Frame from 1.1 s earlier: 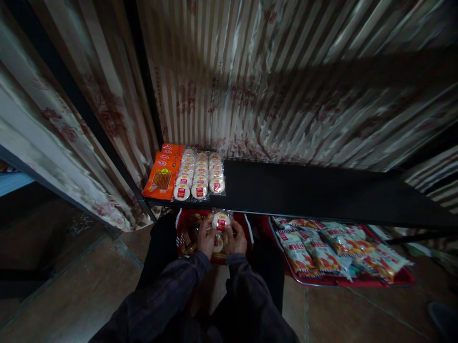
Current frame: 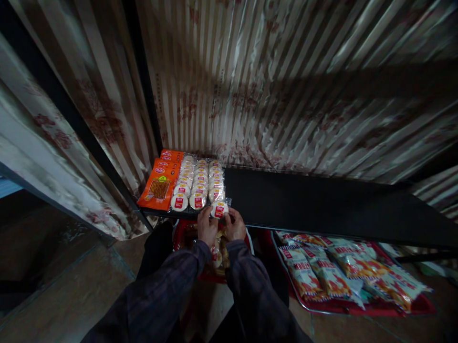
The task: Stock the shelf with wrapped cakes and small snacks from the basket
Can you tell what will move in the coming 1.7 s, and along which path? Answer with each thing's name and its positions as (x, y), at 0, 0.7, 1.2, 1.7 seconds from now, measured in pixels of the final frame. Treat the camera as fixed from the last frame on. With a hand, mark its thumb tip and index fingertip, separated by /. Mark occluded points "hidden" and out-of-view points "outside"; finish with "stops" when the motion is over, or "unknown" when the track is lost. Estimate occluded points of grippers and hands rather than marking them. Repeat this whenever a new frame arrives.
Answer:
right hand: (226, 213)/(227, 209) (225, 208)/(226, 205) (224, 208)/(227, 203) (223, 207)/(226, 200)

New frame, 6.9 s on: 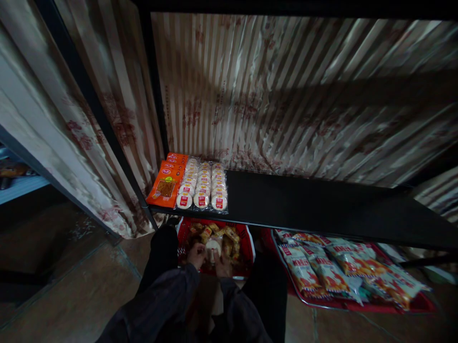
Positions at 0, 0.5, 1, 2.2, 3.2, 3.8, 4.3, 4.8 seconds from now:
round white wrapped cake with red label: (213, 248) (210, 250) (199, 250) (203, 216) (202, 205) (205, 207) (208, 210) (207, 217)
left hand: (209, 251)/(205, 249) (203, 252)/(202, 245) (194, 254)/(192, 247) (195, 224)/(195, 214) (195, 213)/(195, 202) (197, 219)/(201, 208) (202, 231)/(209, 217) (203, 236)/(212, 228)
right hand: (215, 248)/(211, 248) (212, 249)/(212, 244) (202, 257)/(204, 248) (207, 222)/(212, 213) (206, 211)/(212, 203) (208, 213)/(211, 206) unknown

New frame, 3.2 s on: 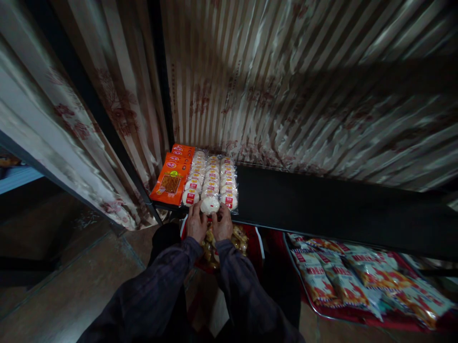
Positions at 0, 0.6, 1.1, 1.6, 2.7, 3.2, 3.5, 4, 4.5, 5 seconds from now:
round white wrapped cake with red label: (210, 205) (214, 208) (219, 213) (216, 218) (205, 208) (192, 200) (192, 200) (193, 198) (194, 195) (195, 193)
left hand: (203, 214)/(203, 201) (206, 222)/(210, 210) (211, 236)/(219, 220) (212, 241)/(222, 233) (198, 228)/(205, 215) (190, 212)/(193, 201) (190, 210)/(192, 201) (193, 205)/(192, 195) (194, 202)/(194, 193) (195, 201)/(196, 190)

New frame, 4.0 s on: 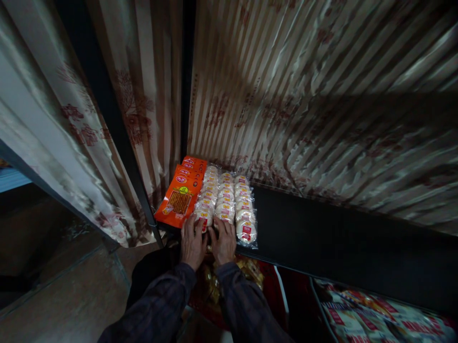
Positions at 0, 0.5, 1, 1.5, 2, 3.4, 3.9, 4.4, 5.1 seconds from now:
left hand: (203, 232)/(203, 220) (204, 227)/(205, 217) (206, 226)/(208, 214) (220, 228)/(214, 210) (219, 224)/(214, 207) (221, 230)/(219, 212) (233, 240)/(232, 224) (229, 237)/(230, 222) (230, 233)/(229, 218)
right hand: (212, 225)/(213, 218) (217, 213)/(215, 207) (214, 198)/(216, 190) (213, 195)/(211, 191) (216, 182)/(218, 177) unknown

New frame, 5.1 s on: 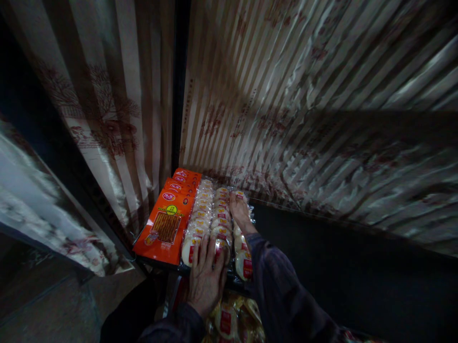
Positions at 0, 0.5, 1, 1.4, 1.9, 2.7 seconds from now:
left hand: (226, 267)/(225, 247) (227, 268)/(226, 246) (227, 269)/(228, 247) (249, 291)/(258, 273) (249, 278)/(252, 262) (247, 277)/(252, 255)
right hand: (233, 192)/(227, 201) (234, 191)/(227, 196) (244, 189)/(236, 195) (276, 227)/(269, 219) (257, 226)/(250, 218) (261, 207)/(252, 203)

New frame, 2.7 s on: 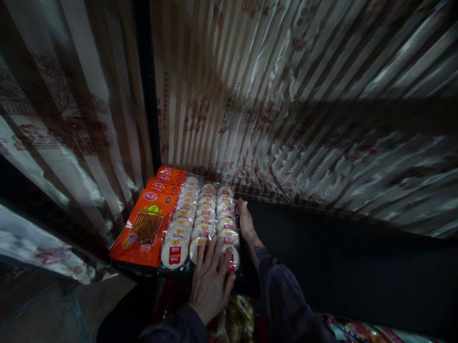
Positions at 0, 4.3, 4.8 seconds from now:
left hand: (229, 272)/(233, 249) (196, 328)/(201, 333) outside/(197, 330)
right hand: (245, 201)/(238, 197) outside unknown

